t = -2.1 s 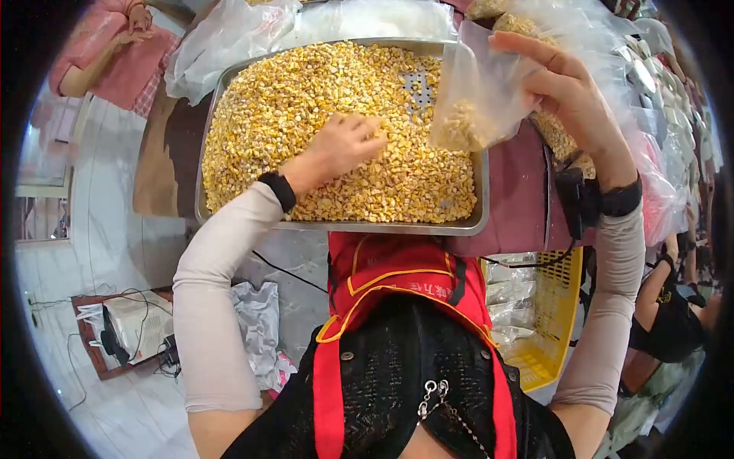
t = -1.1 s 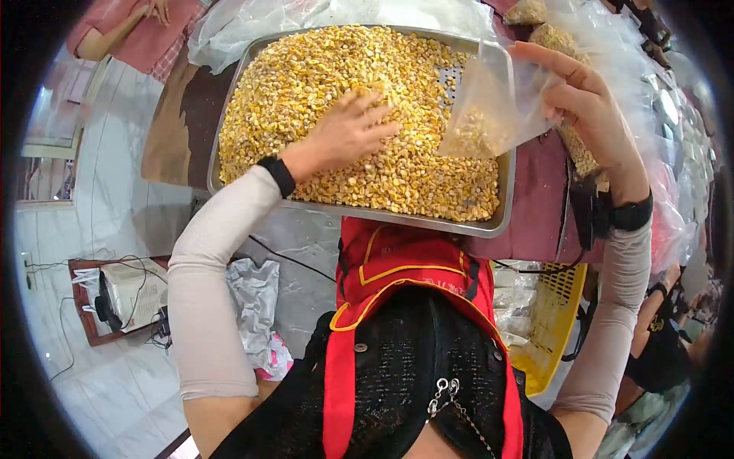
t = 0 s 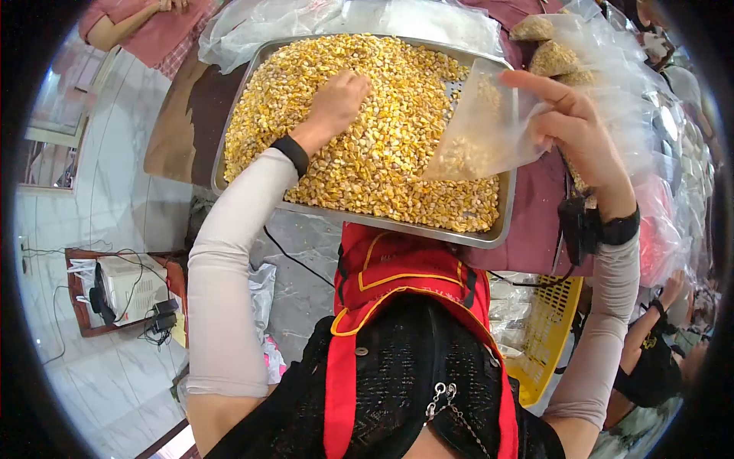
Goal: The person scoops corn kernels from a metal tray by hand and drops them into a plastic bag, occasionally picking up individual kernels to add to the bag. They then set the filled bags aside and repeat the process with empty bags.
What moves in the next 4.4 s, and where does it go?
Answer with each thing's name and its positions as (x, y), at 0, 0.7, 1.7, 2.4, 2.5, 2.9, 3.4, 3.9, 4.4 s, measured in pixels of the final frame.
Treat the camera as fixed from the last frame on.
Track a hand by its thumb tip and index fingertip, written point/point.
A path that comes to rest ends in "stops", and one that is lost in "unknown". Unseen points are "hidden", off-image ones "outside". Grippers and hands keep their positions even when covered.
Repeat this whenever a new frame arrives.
clear plastic bags with corn kernels: (482, 126) (485, 126) (493, 130) (490, 115) (488, 117) (484, 117) (488, 115) (499, 132) (500, 138)
left hand: (368, 88)/(366, 86) (356, 53)/(372, 56) (533, 18)/(523, 51) (403, 147)/(408, 138) (408, 175)/(412, 165) (394, 121)/(391, 118) (380, 12)/(389, 23) (547, 33)/(533, 38) (545, 95)/(534, 89)
right hand: (540, 121)/(505, 85) (533, 118)/(502, 79) (532, 120)/(504, 75) (545, 108)/(520, 71) (543, 109)/(516, 70) (540, 114)/(511, 72) (532, 111)/(504, 70) (541, 123)/(516, 84) (541, 122)/(519, 85)

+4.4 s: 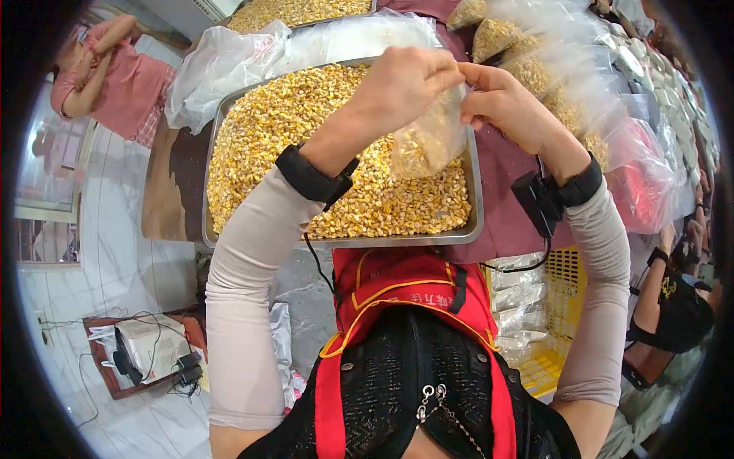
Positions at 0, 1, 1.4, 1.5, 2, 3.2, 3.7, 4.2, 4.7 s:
clear plastic bags with corn kernels: (429, 135) (437, 93) (404, 102) (406, 109) (414, 114) (408, 116) (412, 126) (442, 63) (504, 42)
left hand: (459, 78)/(452, 75) (366, 186)/(373, 176) (370, 199)/(370, 192) (352, 178)/(348, 172) (341, 149)/(342, 140) (282, 44)/(302, 54) outside/(382, 22) (374, 86)/(374, 92) (447, 98)/(439, 88)
right hand: (464, 106)/(436, 78) (474, 44)/(449, 12) (449, 79)/(418, 47) (451, 80)/(421, 41) (462, 94)/(433, 64) (435, 94)/(396, 72) (434, 103)/(404, 75) (486, 34)/(459, 4) (567, 30)/outside

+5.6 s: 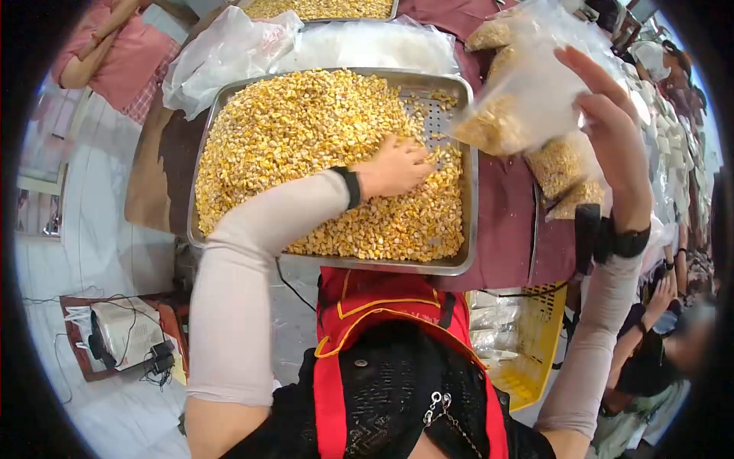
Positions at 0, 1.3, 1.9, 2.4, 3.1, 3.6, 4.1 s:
clear plastic bags with corn kernels: (518, 103) (439, 119) (448, 136) (443, 139) (430, 167) (431, 173) (430, 160)
left hand: (417, 179)/(430, 167) (356, 170)/(367, 151) (372, 152)/(383, 133) (339, 183)/(354, 170) (326, 248)/(348, 233) (316, 132)/(323, 113) (321, 119)/(323, 106)
right hand: (587, 93)/(568, 52) (494, 100)/(474, 63) (502, 114)/(475, 76) (496, 123)/(466, 83) (481, 146)/(442, 114) (485, 156)/(446, 122) (480, 141)/(447, 110)

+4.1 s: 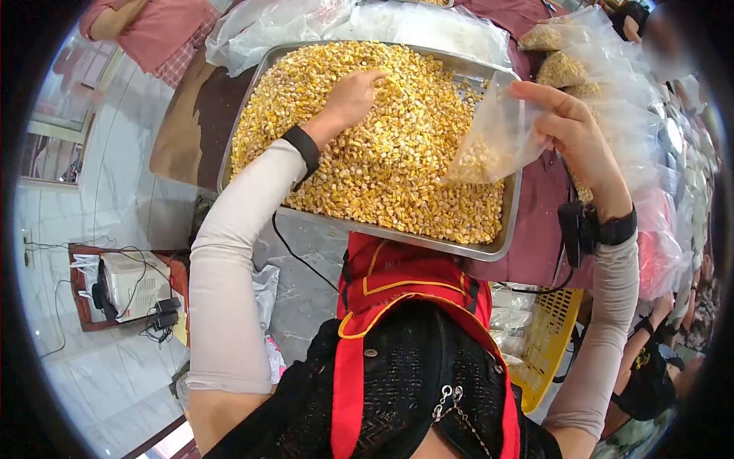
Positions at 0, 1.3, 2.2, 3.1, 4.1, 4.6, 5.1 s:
clear plastic bags with corn kernels: (493, 135) (501, 144) (510, 163) (510, 141) (508, 157) (514, 142) (504, 141)
left hand: (380, 85)/(383, 75) (375, 59)/(389, 72) (528, 18)/(529, 52) (430, 153)/(431, 147) (507, 2)/(520, 40) (463, 14)/(465, 34) (429, 150)/(424, 143)
right hand: (542, 125)/(514, 92) (532, 123)/(514, 101) (518, 151)/(523, 94) (552, 133)/(533, 125) (510, 155)/(523, 111) (547, 150)/(529, 113) (546, 148)/(519, 119)

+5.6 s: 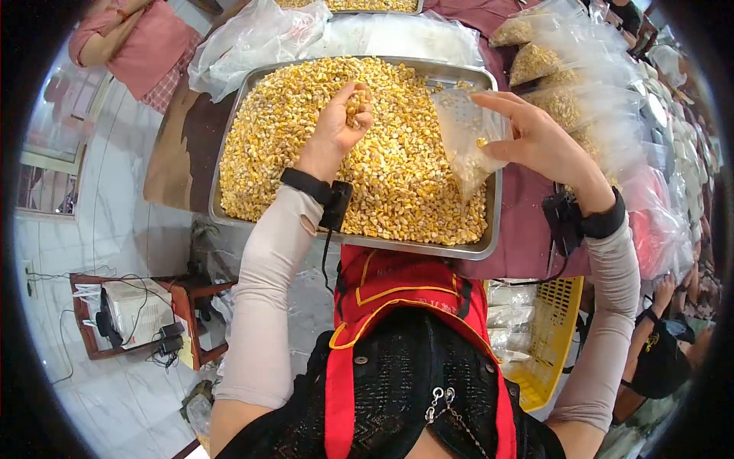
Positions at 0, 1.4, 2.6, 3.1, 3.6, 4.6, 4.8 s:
clear plastic bags with corn kernels: (469, 138) (481, 128) (468, 142) (476, 146) (482, 144) (473, 143) (470, 142)
left hand: (347, 83)/(359, 88) (402, 164)/(400, 152) outside/(422, 15) (453, 8)/(455, 40) (398, 119)/(404, 116) (384, 58)/(395, 65) (429, 10)/(441, 25)
right hand: (495, 145)/(476, 97) (516, 130)/(494, 87) (483, 156)/(475, 92) (489, 155)/(478, 93) (522, 144)/(488, 105) (501, 144)/(475, 100) (488, 155)/(476, 93)

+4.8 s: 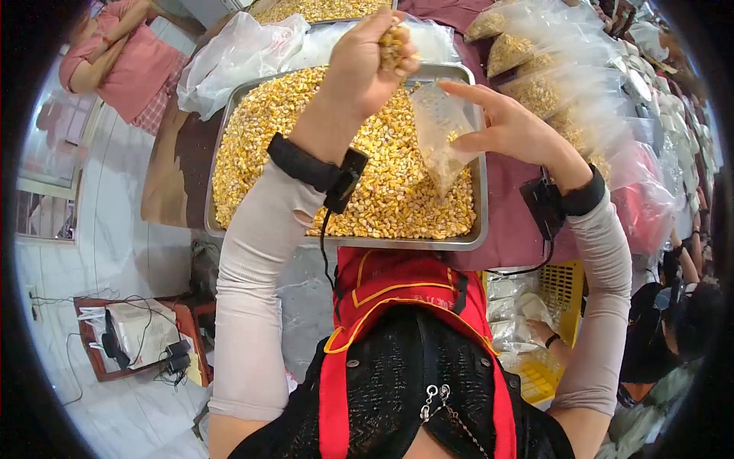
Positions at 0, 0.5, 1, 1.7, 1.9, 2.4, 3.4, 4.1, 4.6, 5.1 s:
clear plastic bags with corn kernels: (443, 132) (455, 134) (453, 112) (452, 78) (450, 70) (455, 86) (461, 144) (433, 136) (451, 133) (433, 131)
left hand: (388, 12)/(401, 24) (407, 15)/(418, 28) (409, 124)/(425, 111) (417, 79)/(433, 87) (409, 70)/(427, 80) (398, 78)/(420, 89) (421, 141)/(423, 136) (356, 177)/(363, 154) (343, 140)/(342, 135) (311, 61)/(329, 64)
right hand: (461, 142)/(444, 85) (474, 129)/(454, 83) (494, 95)/(470, 61) (531, 63)/(522, 37) (506, 102)/(496, 91) (507, 104)/(506, 110) (500, 111)/(499, 111) (490, 124)/(462, 101) (497, 108)/(465, 80) (466, 108)/(442, 71)

